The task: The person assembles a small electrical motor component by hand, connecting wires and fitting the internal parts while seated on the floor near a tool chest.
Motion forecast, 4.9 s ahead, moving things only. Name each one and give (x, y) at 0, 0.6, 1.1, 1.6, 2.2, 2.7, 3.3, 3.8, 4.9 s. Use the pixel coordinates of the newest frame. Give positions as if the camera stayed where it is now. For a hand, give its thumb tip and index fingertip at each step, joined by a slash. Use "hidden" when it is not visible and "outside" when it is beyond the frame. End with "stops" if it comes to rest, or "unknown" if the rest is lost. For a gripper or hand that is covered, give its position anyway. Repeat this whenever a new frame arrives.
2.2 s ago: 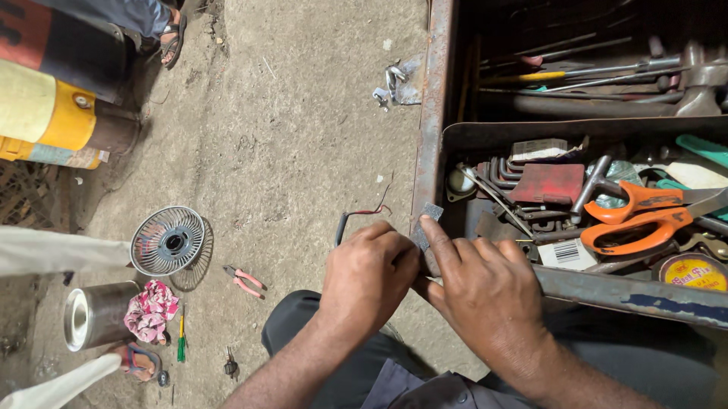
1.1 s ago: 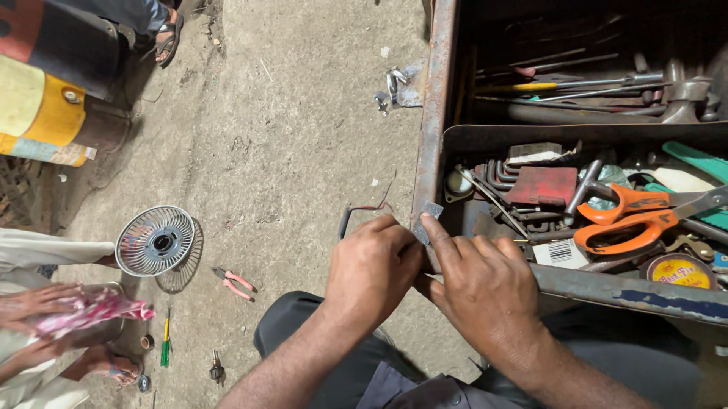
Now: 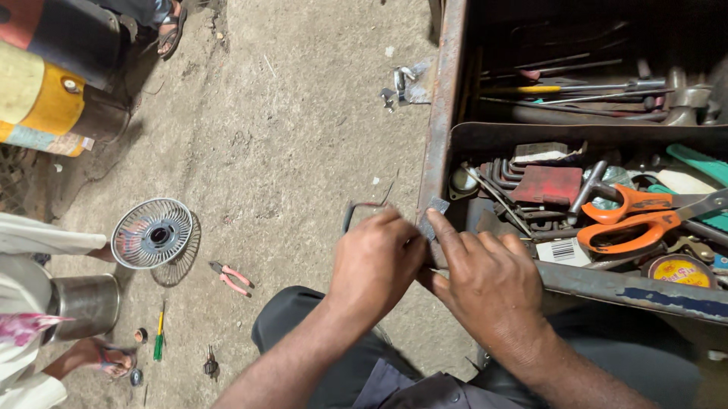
round motor end cap with wires: (350, 214) (352, 208) (346, 324) (318, 296) (294, 351) (272, 357) (297, 323) (319, 317) (310, 304)
dark gray sandpaper strip: (430, 223) (431, 211) (417, 239) hidden hidden hidden hidden hidden hidden
left hand: (419, 241)/(412, 244) (420, 231)/(413, 233) (355, 284)/(354, 281) (310, 267)/(317, 264) (287, 337)/(299, 322) (260, 346)/(265, 332) (289, 311)/(294, 304) (315, 317)/(318, 294) (308, 311)/(306, 286)
right hand: (439, 277)/(437, 209) (443, 275)/(431, 207) (414, 279)/(431, 205) (392, 299)/(380, 277) (298, 349)/(302, 315) (279, 338)/(272, 324) (298, 318)/(298, 307) (313, 310)/(317, 298) (311, 308)/(309, 297)

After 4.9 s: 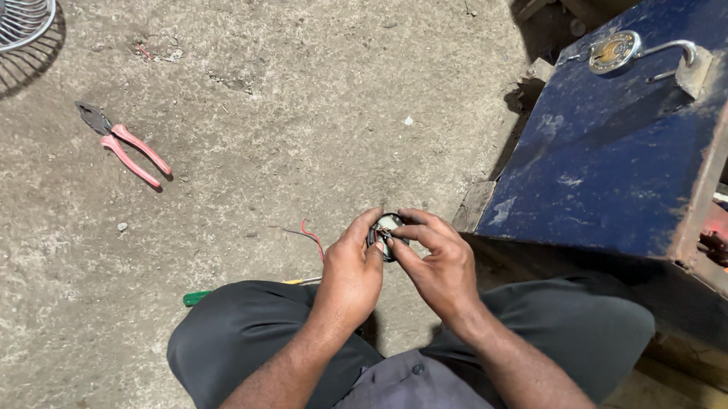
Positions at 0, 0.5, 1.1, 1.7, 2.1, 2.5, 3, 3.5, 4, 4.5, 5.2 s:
round motor end cap with wires: (388, 236) (388, 231) (392, 229) (406, 231) (408, 231) (408, 232) (413, 236) (413, 236) (412, 237) (411, 236) (407, 231)
left hand: (379, 244)/(378, 210) (378, 236)/(377, 206) (383, 238)/(382, 205) (391, 230)/(396, 217) (394, 235)/(399, 219) (397, 229)/(395, 222) (399, 229)/(398, 221) (403, 233)/(403, 225) (402, 230)/(400, 222) (400, 225)/(396, 218) (393, 221)/(386, 216)
right hand: (395, 242)/(396, 227) (393, 238)/(395, 223) (396, 234)/(398, 222) (411, 228)/(402, 214) (410, 230)/(401, 218) (409, 231)/(400, 221) (412, 231)/(401, 223) (410, 230)/(400, 222) (409, 231)/(398, 224) (409, 232)/(398, 224) (427, 210)/(406, 222)

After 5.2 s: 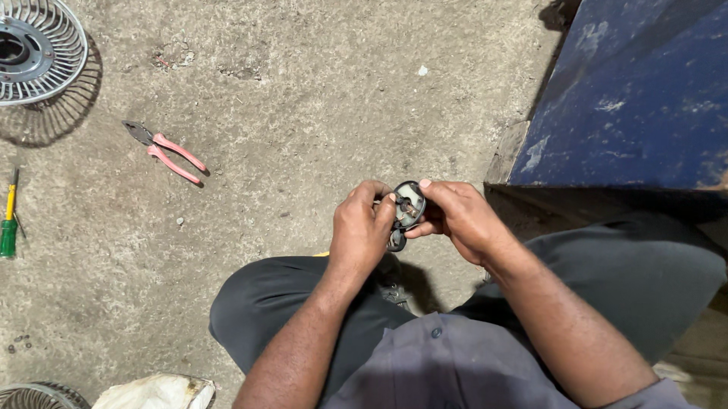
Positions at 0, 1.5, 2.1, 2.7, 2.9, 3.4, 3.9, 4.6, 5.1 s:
round motor end cap with wires: (407, 206) (411, 207) (412, 208) (406, 210) (407, 210) (392, 207) (377, 216) (377, 227) (450, 247)
dark gray sandpaper strip: hidden hidden hidden hidden hidden hidden (395, 228) (392, 204) (471, 204)
left hand: (390, 198)/(384, 193) (390, 205)/(389, 204) (389, 208)/(389, 204) (393, 208)/(391, 188) (394, 206)/(393, 191) (381, 186)/(383, 179) (368, 185)/(372, 178) (376, 192)/(378, 184) (468, 207)/(461, 194)
right hand: (425, 181)/(406, 197) (431, 180)/(409, 201) (431, 182)/(410, 200) (428, 185)/(407, 199) (426, 188)/(406, 200) (415, 204)/(401, 193) (409, 207)/(411, 205) (383, 208)/(393, 209) (687, 258)/(644, 233)

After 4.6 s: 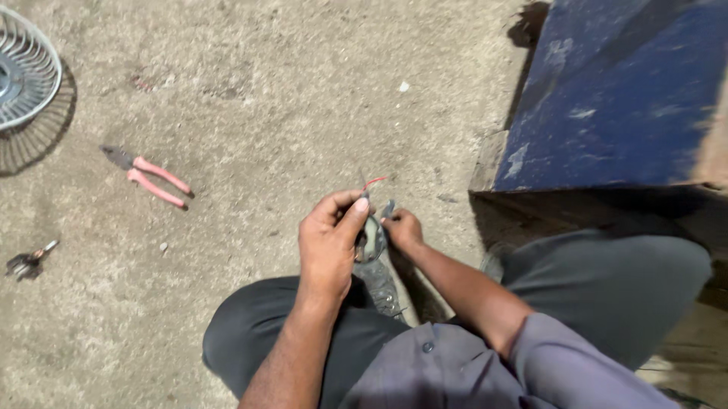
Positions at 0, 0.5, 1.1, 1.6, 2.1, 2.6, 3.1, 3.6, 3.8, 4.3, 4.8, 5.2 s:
round motor end cap with wires: (369, 239) (439, 254) (655, 236) (638, 212) (644, 212) (619, 109) (623, 105) (623, 97) (613, 100) (606, 109) (609, 113) (587, 118)
dark gray sandpaper strip: (388, 212) (462, 209) outside outside (727, 151) (709, 169) (712, 150) (674, 140) (714, 133) (699, 145) (669, 145) (652, 146)
left hand: (366, 204)/(367, 196) (454, 215)/(447, 201) (697, 189)/(672, 175) (668, 173)/(647, 162) (662, 176)/(642, 166) (646, 177)/(632, 173) (647, 174)/(635, 174) (651, 174)/(640, 173) (642, 170)/(631, 172) (641, 174)/(625, 173) (648, 174)/(636, 177) (623, 179)/(612, 181)
right hand: (380, 218)/(389, 218) (671, 253)/(627, 230) (723, 198)/(723, 141) (695, 206)/(718, 150) (655, 210)/(696, 131) (652, 218)/(674, 139) (649, 202)/(678, 129) (629, 217)/(649, 125) (644, 207)/(688, 111) (629, 209)/(681, 119) (619, 220)/(650, 134) (604, 222)/(639, 137)

